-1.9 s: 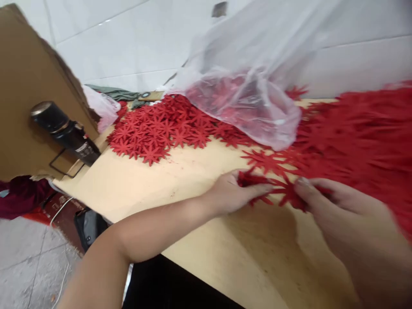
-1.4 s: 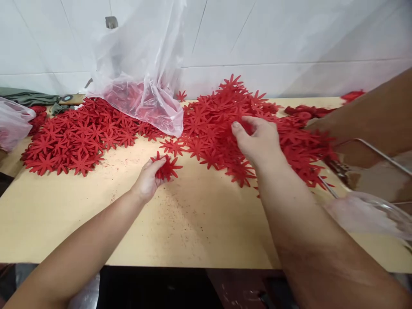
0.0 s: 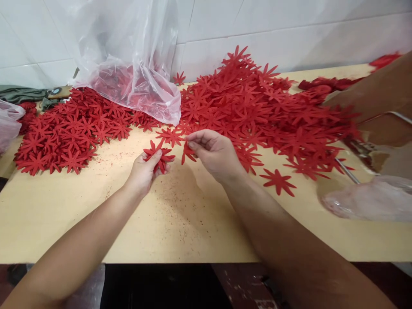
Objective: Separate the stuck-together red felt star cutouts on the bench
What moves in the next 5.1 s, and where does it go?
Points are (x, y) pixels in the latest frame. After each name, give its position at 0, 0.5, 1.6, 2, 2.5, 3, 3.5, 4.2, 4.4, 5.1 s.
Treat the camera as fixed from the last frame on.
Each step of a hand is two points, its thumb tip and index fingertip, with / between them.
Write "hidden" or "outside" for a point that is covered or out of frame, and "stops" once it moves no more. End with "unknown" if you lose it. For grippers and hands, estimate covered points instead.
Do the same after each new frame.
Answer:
red felt star cutout: (189, 149) (244, 125) hidden hidden hidden hidden hidden hidden hidden hidden
red felt star cutout: hidden hidden (178, 153) (184, 155) (175, 156) (192, 144) (185, 154) (176, 161) (172, 167) (258, 113)
left hand: (164, 150)/(164, 153) (173, 157)/(170, 155) (175, 159)/(167, 154) (175, 155)/(167, 152) (168, 149)/(161, 152) (169, 150)/(164, 152) (166, 149)/(160, 151) (165, 148)/(159, 149) (173, 152)/(159, 149) (168, 150)/(167, 153)
right hand: (182, 145)/(185, 143) (226, 123)/(224, 114) (169, 150)/(174, 155) (169, 153)/(174, 155) (168, 165)/(172, 165) (179, 145)/(185, 153) (173, 151)/(185, 157) (170, 162)/(174, 157) (164, 167)/(165, 165) (230, 124)/(253, 101)

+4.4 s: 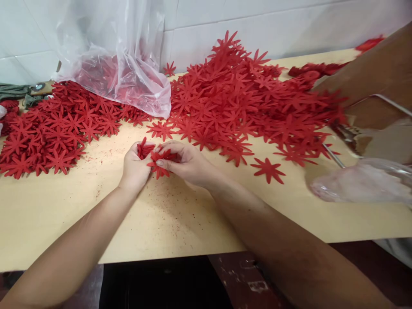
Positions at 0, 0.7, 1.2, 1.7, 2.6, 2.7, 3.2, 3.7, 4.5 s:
stack of red felt star cutouts: (146, 152) (149, 153) (152, 159) (157, 152) (150, 153) (151, 153) (153, 149) (157, 152) (158, 155)
red felt star cutout: (162, 162) (246, 103) hidden hidden hidden hidden hidden hidden hidden
red felt star cutout: hidden hidden hidden hidden (168, 147) (171, 146) (228, 112) (237, 105) hidden
left hand: (162, 147)/(149, 145) (157, 145)/(156, 149) (158, 137)/(162, 157) (162, 149)/(164, 152) (163, 152)/(158, 150) (159, 150)/(156, 149) (156, 147)/(151, 150) (160, 148)/(152, 151) (165, 150)/(159, 158)
right hand: (153, 163)/(154, 161) (219, 115)/(240, 91) (146, 157)/(152, 154) (165, 140)/(166, 149) (165, 143)/(170, 143) (165, 141)/(173, 143) (220, 116)/(230, 107) (220, 112)/(229, 94) (160, 154)/(165, 151)

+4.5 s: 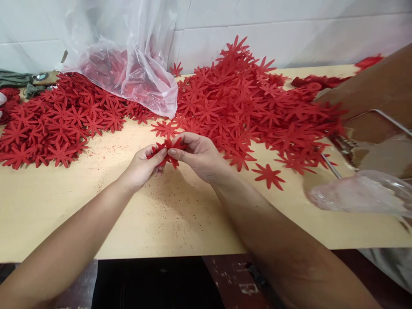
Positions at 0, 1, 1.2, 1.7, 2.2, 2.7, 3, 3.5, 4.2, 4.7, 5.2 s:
stack of red felt star cutouts: (164, 153) (160, 150) (159, 152) (156, 153) (153, 149) (161, 153) (164, 154) (162, 153) (162, 148) (164, 149) (168, 150)
red felt star cutout: hidden (191, 137) (184, 145) (173, 152) (267, 106) hidden hidden hidden hidden hidden hidden
red felt star cutout: hidden hidden hidden hidden hidden hidden hidden hidden (181, 144) (219, 118) hidden
left hand: (170, 149)/(164, 156) (164, 146)/(157, 149) (164, 150)/(156, 148) (162, 147)/(159, 148) (158, 145)/(161, 144) (169, 140)/(170, 156) (170, 143)/(175, 156) (169, 147)/(171, 159) (163, 145)/(166, 152) (166, 146)/(166, 158) (169, 150)/(171, 152)
right hand: (168, 151)/(171, 150) (184, 129)/(191, 143) (177, 137)/(182, 146) (162, 152)/(169, 153) (267, 99)/(269, 102) (158, 152)/(160, 147) (166, 142)/(167, 144) (188, 131)/(189, 127) (172, 137)/(179, 147) (218, 111)/(223, 133) (163, 143)/(178, 155)

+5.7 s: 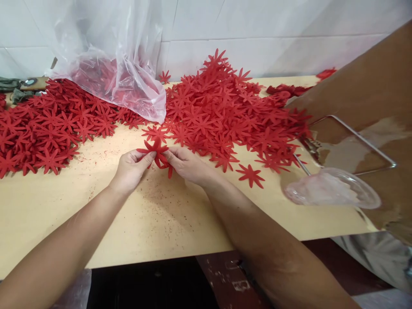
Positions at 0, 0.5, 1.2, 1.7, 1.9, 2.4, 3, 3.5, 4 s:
stack of red felt star cutouts: (156, 152) (154, 152) (154, 154) (155, 154) (151, 154) (155, 152) (147, 149) (156, 153) (152, 154)
red felt star cutout: hidden hidden hidden (185, 137) (174, 143) (170, 151) (176, 148) (171, 152) (176, 141)
left hand: (157, 152)/(157, 154) (156, 150)/(155, 155) (163, 157)/(160, 161) (160, 158)/(158, 159) (159, 157)/(158, 152) (162, 150)/(159, 152) (143, 143)/(139, 154) (164, 155)/(157, 152) (156, 153)/(155, 153)
right hand: (157, 151)/(164, 164) (185, 131)/(187, 123) (156, 153)/(159, 151) (182, 135)/(189, 135) (171, 141)/(180, 140) (156, 150)/(170, 159) (171, 139)/(180, 153) (158, 146)/(168, 151) (176, 132)/(178, 142)

